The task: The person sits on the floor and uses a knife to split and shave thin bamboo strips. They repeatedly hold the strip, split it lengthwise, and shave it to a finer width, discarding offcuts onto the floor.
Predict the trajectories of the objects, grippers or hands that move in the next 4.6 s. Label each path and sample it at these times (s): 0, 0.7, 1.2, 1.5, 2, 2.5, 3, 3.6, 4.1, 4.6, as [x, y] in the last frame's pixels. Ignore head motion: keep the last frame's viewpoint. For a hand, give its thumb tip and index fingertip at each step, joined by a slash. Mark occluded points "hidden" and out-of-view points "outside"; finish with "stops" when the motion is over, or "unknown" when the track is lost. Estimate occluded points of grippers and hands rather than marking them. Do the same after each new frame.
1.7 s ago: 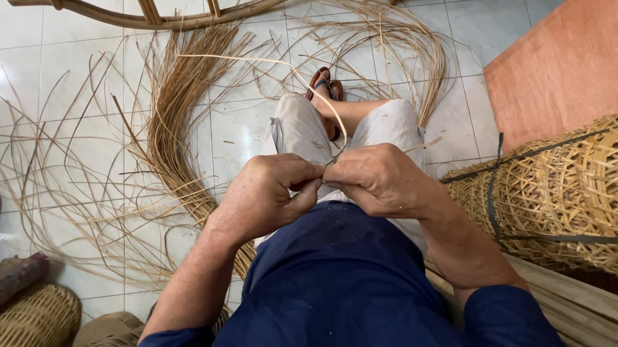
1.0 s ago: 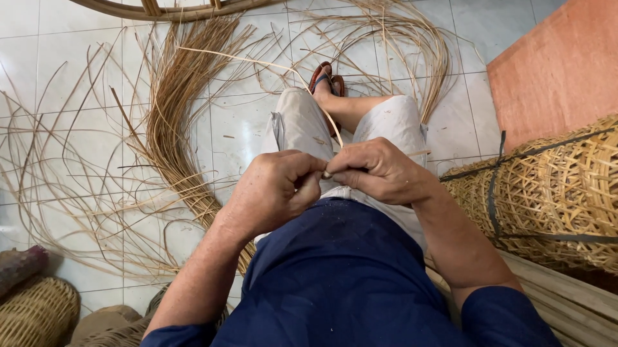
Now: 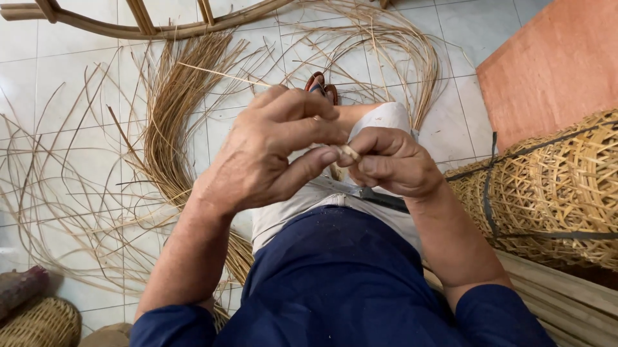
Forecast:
long pale bamboo strip: [259, 84] [220, 148] [243, 154] [231, 157] [228, 163] [230, 164] [227, 165] [227, 173] [211, 215] [229, 189]
thin brown bamboo offcut: hidden hidden hidden hidden hidden hidden hidden hidden [325, 140] [310, 132]
left hand: [336, 156]/[344, 137] [329, 156]/[336, 148] [326, 185]/[334, 168] [321, 176]/[324, 177] [328, 173]/[330, 178] [321, 170]/[322, 177] [303, 163]/[312, 174] [322, 184]/[325, 179] [332, 150]/[333, 156] [312, 139]/[318, 147]
right hand: [367, 166]/[346, 160] [357, 159]/[350, 167] [335, 173]/[332, 181] [330, 180]/[318, 182] [333, 176]/[325, 167] [330, 184]/[314, 168] [326, 186]/[312, 169] [341, 186]/[329, 179] [349, 161]/[346, 155] [331, 176]/[327, 172]

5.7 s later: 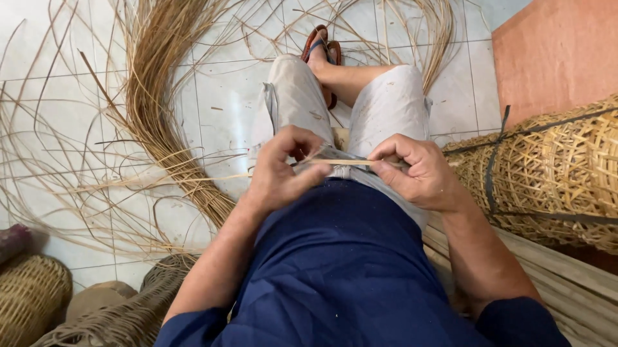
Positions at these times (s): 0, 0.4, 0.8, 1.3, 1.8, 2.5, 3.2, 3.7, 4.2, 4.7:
long pale bamboo strip: [227, 177] [230, 153] [231, 168] [288, 162] [247, 162] [302, 164] [310, 162] [313, 160] [312, 165] [310, 168]
thin brown bamboo offcut: [307, 157] [299, 143] [292, 129] [246, 133] [239, 141] [229, 151] [213, 137] [205, 135] [226, 84] [197, 115]
left hand: [333, 171]/[318, 146] [342, 162]/[333, 164] [319, 152]/[319, 160] [281, 141]/[282, 147] [332, 158]/[319, 164] [261, 146]/[276, 155] [285, 145]/[293, 157] [275, 139]/[280, 149] [300, 143]/[305, 162] [264, 140]/[273, 149]
right hand: [375, 165]/[372, 163] [345, 172]/[342, 165] [342, 166]/[344, 166] [361, 164]/[360, 164] [327, 165]/[338, 171] [349, 161]/[349, 164] [326, 161]/[336, 167] [329, 165]/[328, 161] [314, 164]/[319, 172] [324, 171]/[323, 173]

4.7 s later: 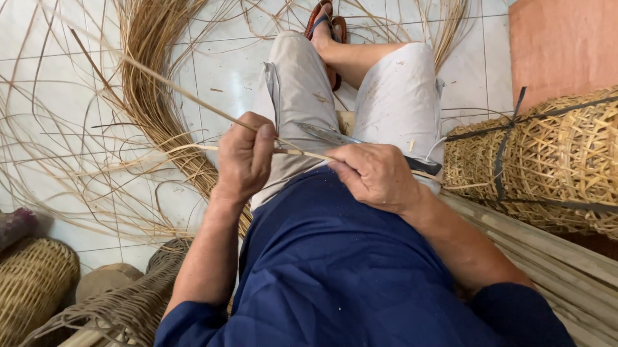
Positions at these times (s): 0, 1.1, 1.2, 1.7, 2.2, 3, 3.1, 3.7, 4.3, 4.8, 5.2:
long pale bamboo strip: [314, 155] [313, 168] [313, 172] [316, 172] [314, 167] [314, 172] [317, 170] [320, 162] [315, 169] [323, 167] [317, 154]
thin brown bamboo offcut: [193, 98] [223, 97] [211, 101] [137, 138] [167, 131] [192, 123] [196, 131] [249, 112] [220, 110] [189, 96] [247, 82]
left hand: [265, 125]/[275, 135] [309, 158]/[299, 171] [303, 161]/[293, 173] [231, 148]/[233, 164] [272, 148]/[269, 156] [272, 143]/[290, 156] [254, 137]/[273, 147] [305, 150]/[295, 154] [259, 134]/[276, 146] [297, 148]/[291, 143] [310, 142]/[307, 152]
right hand: [329, 159]/[328, 160] [318, 173]/[319, 169] [319, 176]/[317, 171] [333, 177]/[328, 173] [322, 173]/[324, 173] [318, 172]/[319, 180] [326, 173]/[329, 179] [317, 163]/[320, 169] [323, 167]/[325, 179] [323, 169]/[326, 170] [321, 157]/[322, 162]

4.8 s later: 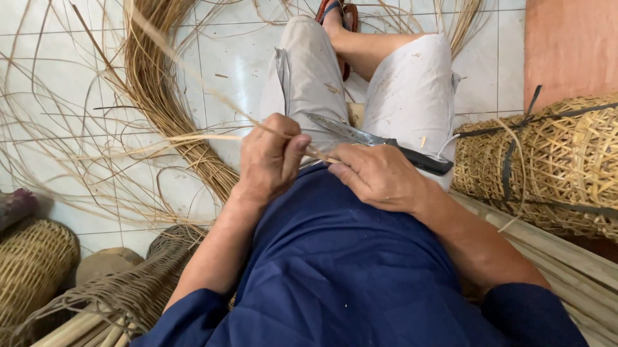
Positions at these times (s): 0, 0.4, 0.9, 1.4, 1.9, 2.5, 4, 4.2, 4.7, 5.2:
long pale bamboo strip: [333, 160] [327, 146] [337, 154] [379, 119] [355, 134] [270, 116] [328, 158] [327, 151] [311, 141] [311, 139]
thin brown bamboo offcut: [198, 79] [260, 67] [185, 72] hidden hidden hidden hidden hidden hidden hidden
left hand: [307, 138]/[301, 133] [321, 133]/[318, 144] [208, 83]/[240, 96] [5, 85]/outside [282, 132]/[284, 129] [36, 129]/[41, 129] [276, 167]/[274, 168] [259, 161]/[259, 163] [212, 147]/[211, 151] [201, 154]/[199, 158]
right hand: [333, 162]/[335, 163] [332, 150]/[332, 154] [350, 157]/[351, 162] [396, 132]/[394, 133] [385, 147]/[374, 148] [459, 130]/[446, 133] [387, 149]/[378, 154] [403, 140]/[399, 144] [416, 138]/[404, 140] [430, 127]/[428, 128]

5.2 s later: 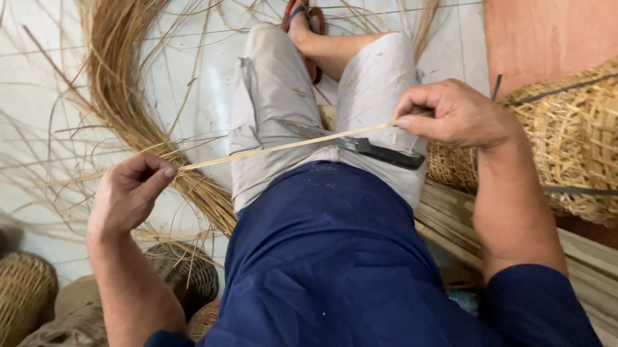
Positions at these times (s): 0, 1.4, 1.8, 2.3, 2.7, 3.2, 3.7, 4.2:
long pale bamboo strip: [285, 147] [325, 91] [349, 104] [330, 119] [345, 120] [338, 129] [318, 115] [339, 110]
black-handled knife: [352, 144] [380, 145] [327, 141] [423, 143] [359, 140] [424, 87] [371, 146] [451, 59]
left hand: [174, 171]/[172, 176] [296, 127]/[303, 123] [312, 137]/[312, 140] [283, 164]/[286, 165] [295, 169]/[297, 169] [256, 200]/[256, 204] [303, 139]/[302, 133] [277, 155]/[281, 154]
right hand: [400, 125]/[399, 126] [389, 167]/[369, 139] [340, 154]/[317, 119] [413, 123]/[383, 83] [360, 146]/[335, 112] [415, 120]/[391, 80] [380, 137]/[355, 100] [441, 67]/[425, 27]

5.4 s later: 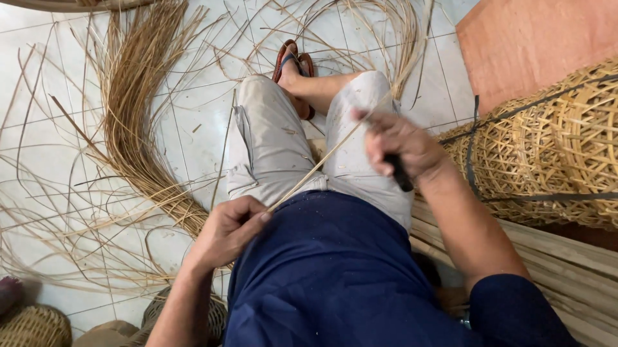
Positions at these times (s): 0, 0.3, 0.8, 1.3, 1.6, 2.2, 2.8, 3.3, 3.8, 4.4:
long pale bamboo strip: [338, 145] [358, 120] [359, 129] [391, 109] [354, 124] [357, 132] [340, 137] [346, 132] [338, 147] [350, 136]
black-handled knife: [384, 145] [472, 67] [356, 160] [321, 169] [415, 107] [430, 110] [364, 161] [311, 174] [385, 157] [456, 75]
left hand: [267, 214]/[270, 218] [234, 221]/[235, 228] [311, 166]/[313, 169] [303, 179]/[303, 186] [269, 198]/[272, 202] [253, 221]/[253, 227] [303, 170]/[304, 175] [299, 178]/[299, 186] [271, 203]/[271, 210] [235, 230]/[236, 237]
right hand: [380, 141]/[359, 109] [441, 83]/[422, 45] [351, 158]/[329, 132] [335, 185]/[314, 156] [412, 109]/[388, 74] [422, 106]/[409, 72] [356, 151]/[338, 127] [328, 189]/[306, 161] [377, 147]/[343, 120] [457, 72]/[434, 55]

